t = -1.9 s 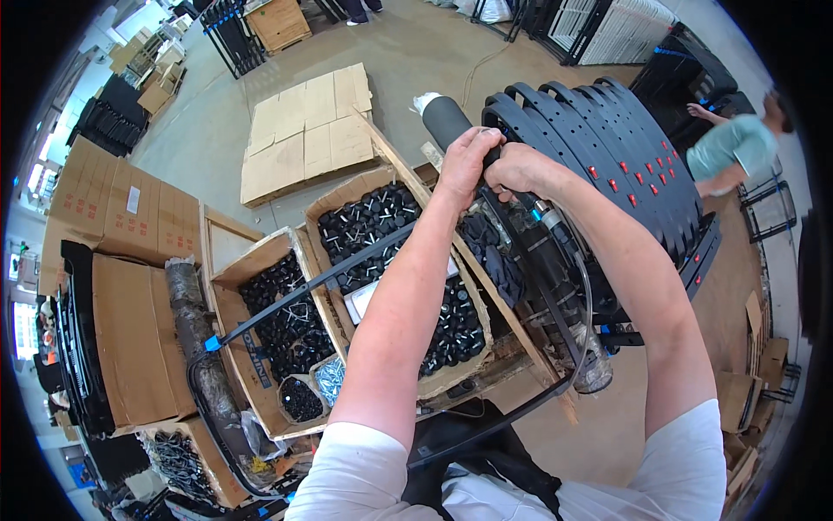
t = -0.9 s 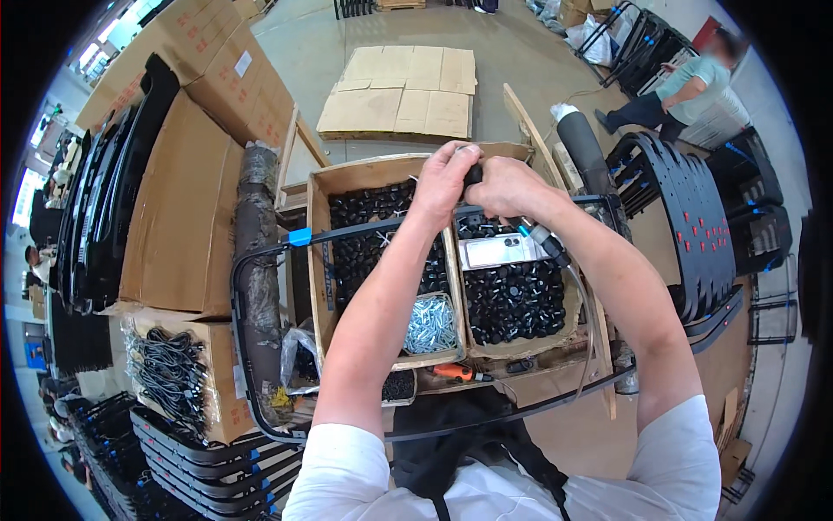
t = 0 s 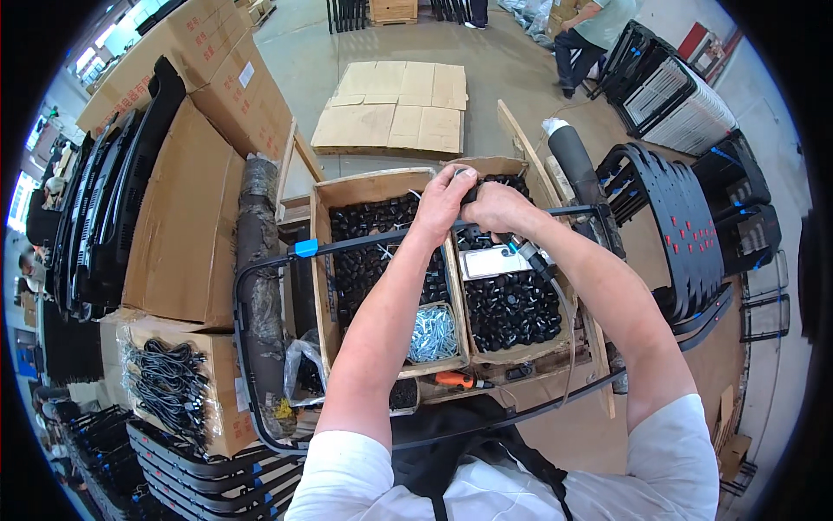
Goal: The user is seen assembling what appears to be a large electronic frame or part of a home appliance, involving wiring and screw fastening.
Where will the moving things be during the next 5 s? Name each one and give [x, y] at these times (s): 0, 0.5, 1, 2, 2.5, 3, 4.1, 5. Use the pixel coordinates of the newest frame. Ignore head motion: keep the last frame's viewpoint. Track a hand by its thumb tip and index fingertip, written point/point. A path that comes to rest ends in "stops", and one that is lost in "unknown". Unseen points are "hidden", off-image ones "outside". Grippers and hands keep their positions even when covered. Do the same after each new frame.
pneumatic drill with air hose: [475, 197] [475, 196] [535, 304] [525, 447] [517, 444] [530, 443] [330, 326] [330, 314]
left hand: [470, 173]/[478, 175] [472, 169]/[480, 172] [541, 284]/[545, 280] [530, 448]/[534, 435] [523, 444]/[528, 434] [540, 446]/[542, 436] [320, 297]/[322, 308] [323, 286]/[313, 296]
right hand: [469, 217]/[485, 228] [474, 217]/[480, 221] [534, 329]/[549, 336] [522, 464]/[535, 456] [514, 458]/[523, 447] [521, 460]/[527, 439] [339, 344]/[332, 309] [333, 337]/[332, 292]

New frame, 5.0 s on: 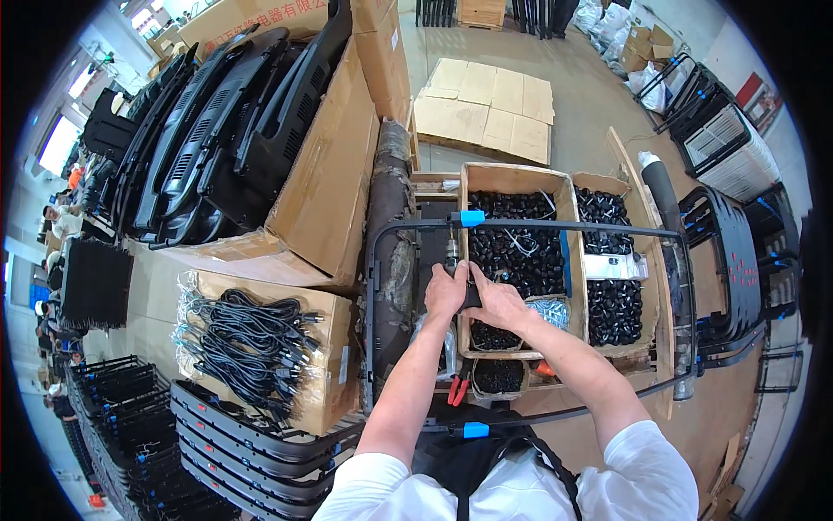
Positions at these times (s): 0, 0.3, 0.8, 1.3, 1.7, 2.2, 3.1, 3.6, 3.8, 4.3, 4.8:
pneumatic drill with air hose: [465, 290] [465, 291] [463, 297] [483, 300] [482, 299] [483, 293] [483, 294] [490, 343] [489, 443] [462, 471] [460, 463]
left hand: [463, 262]/[441, 271] [463, 263]/[441, 273] [465, 273]/[438, 277] [484, 276]/[460, 282] [483, 275]/[458, 281] [484, 270]/[458, 273] [487, 271]/[460, 273] [492, 321]/[472, 326] [488, 423]/[477, 417] [457, 452]/[453, 454] [459, 446]/[449, 446]
right hand: [467, 313]/[474, 268] [468, 313]/[471, 285] [467, 321]/[470, 289] [491, 319]/[496, 290] [491, 318]/[495, 286] [487, 314]/[493, 276] [490, 317]/[490, 287] [498, 372]/[498, 339] [498, 461]/[498, 435] [469, 484]/[472, 458] [465, 479]/[471, 449]

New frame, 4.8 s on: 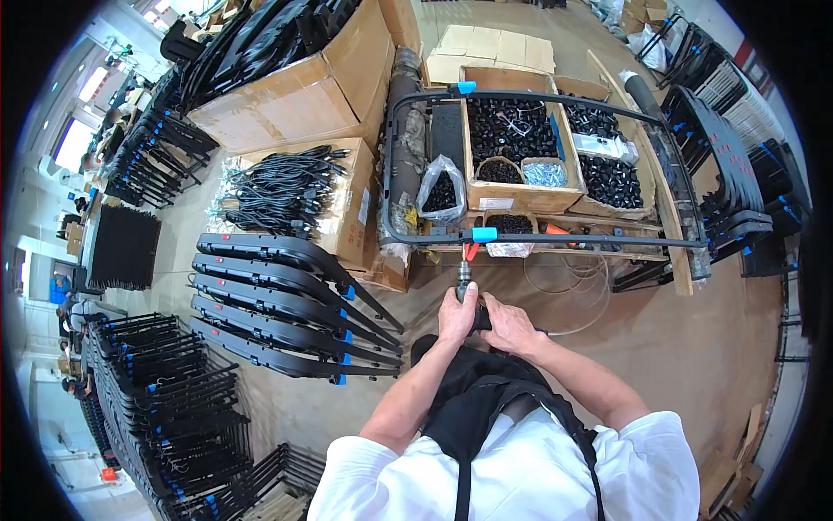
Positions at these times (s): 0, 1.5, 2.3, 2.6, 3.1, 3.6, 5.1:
pneumatic drill with air hose: [476, 313] [483, 319] [491, 309] [492, 304] [490, 310] [488, 323] hidden
left hand: [473, 284]/[464, 297] [481, 292]/[474, 305] [490, 282]/[478, 294] [490, 279]/[477, 289] [489, 282]/[480, 293] [486, 301]/[481, 311] [629, 178]/[627, 180]
right hand: [483, 334]/[487, 294] [494, 342]/[494, 315] [499, 330]/[507, 291] [499, 326]/[507, 287] [504, 328]/[498, 304] [502, 343]/[498, 322] [624, 210]/[620, 210]

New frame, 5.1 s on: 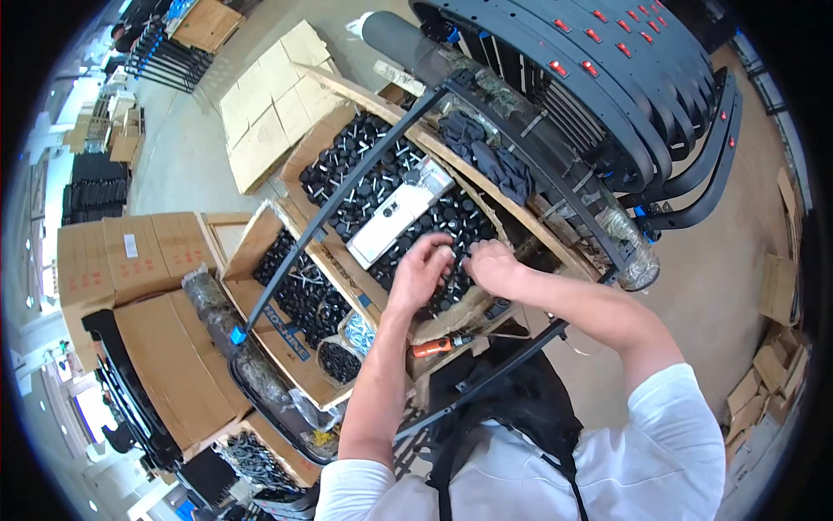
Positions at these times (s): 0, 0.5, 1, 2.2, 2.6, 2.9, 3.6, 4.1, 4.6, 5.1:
black knob screw: [442, 254] [412, 82] [437, 82] [431, 81] [419, 85] [420, 87] stops
black knob screw: [470, 257] [486, 286] [587, 291] [620, 273] [615, 274] stops
left hand: [447, 249]/[451, 243] [413, 90]/[411, 77] [429, 90]/[431, 75] [426, 85]/[428, 75] [426, 85]/[425, 75] [428, 86]/[429, 74] [430, 87]/[431, 73] [391, 93]/[360, 84] [337, 95]/[311, 87] [414, 73]/[386, 49]
right hand: [477, 268]/[474, 265] [479, 302]/[474, 288] [583, 305]/[582, 284] [612, 279]/[624, 266] [609, 290]/[633, 280] [613, 305]/[636, 299] [605, 296]/[624, 279] [615, 279]/[628, 277] [606, 287]/[617, 279] [613, 288]/[629, 283]

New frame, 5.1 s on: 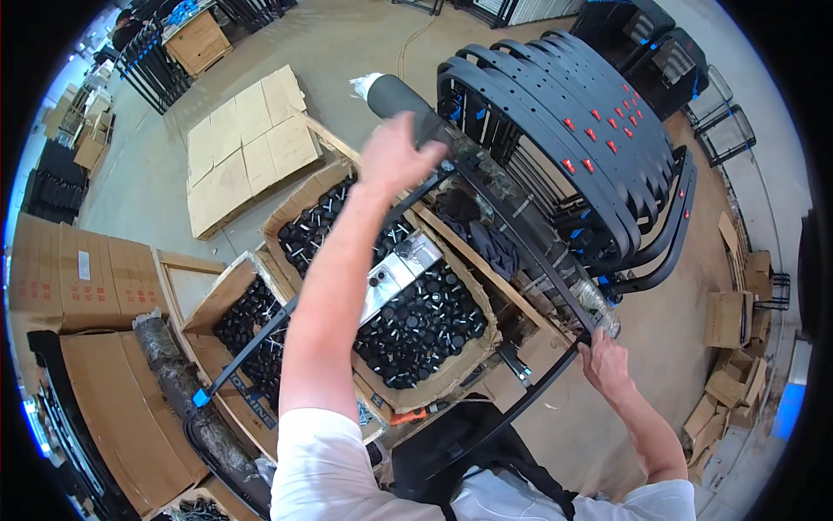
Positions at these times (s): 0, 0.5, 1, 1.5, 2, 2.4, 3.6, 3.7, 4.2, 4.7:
black knob screw: hidden hidden hidden hidden hidden hidden [286, 296] [282, 297] [272, 288] [273, 281]
black knob screw: hidden hidden hidden hidden hidden hidden [341, 401] [354, 423] [354, 468] [371, 480]
left hand: [435, 147]/[411, 116] [320, 225]/[313, 226] [312, 270]/[311, 271] [395, 262]/[392, 248] [380, 216]/[366, 209] [376, 217]/[363, 214] [340, 400]/[355, 400] [356, 425]/[357, 415] [359, 476]/[354, 458] [377, 486]/[368, 471]
right hand: [584, 347]/[598, 341] [558, 284]/[564, 276] [477, 163]/[481, 163] [471, 169]/[471, 163] [450, 169]/[468, 158] [439, 161]/[471, 164] [298, 302]/[283, 292] [292, 302]/[277, 293] [278, 301]/[278, 283] [282, 295]/[290, 278]

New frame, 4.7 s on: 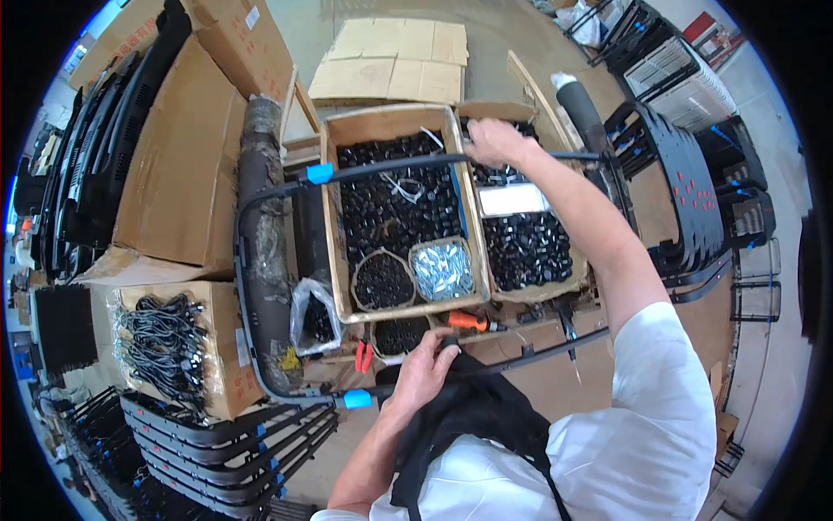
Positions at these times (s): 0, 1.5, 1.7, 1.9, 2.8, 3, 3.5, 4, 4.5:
black knob screw: [471, 133] [463, 126] [470, 141] [468, 133] [466, 132] [468, 135] [461, 136] [465, 152] hidden
black knob screw: [448, 343] [521, 354] [518, 356] [519, 364] [520, 356] [523, 352] [516, 357] [507, 381] [509, 371]
left hand: [455, 349]/[448, 333] [525, 372]/[524, 361] [520, 365]/[522, 349] [514, 374]/[524, 361] [523, 362]/[528, 353] [530, 368]/[529, 351] [520, 366]/[517, 352] [478, 362]/[475, 324] [156, 313]/[159, 318]
right hand: [473, 145]/[481, 141] [464, 129]/[475, 125] [483, 147]/[487, 136] [493, 142]/[492, 135] [475, 137]/[476, 135] [483, 138]/[484, 134] [468, 141]/[469, 132] [462, 166]/[466, 145] [525, 358]/[538, 348]

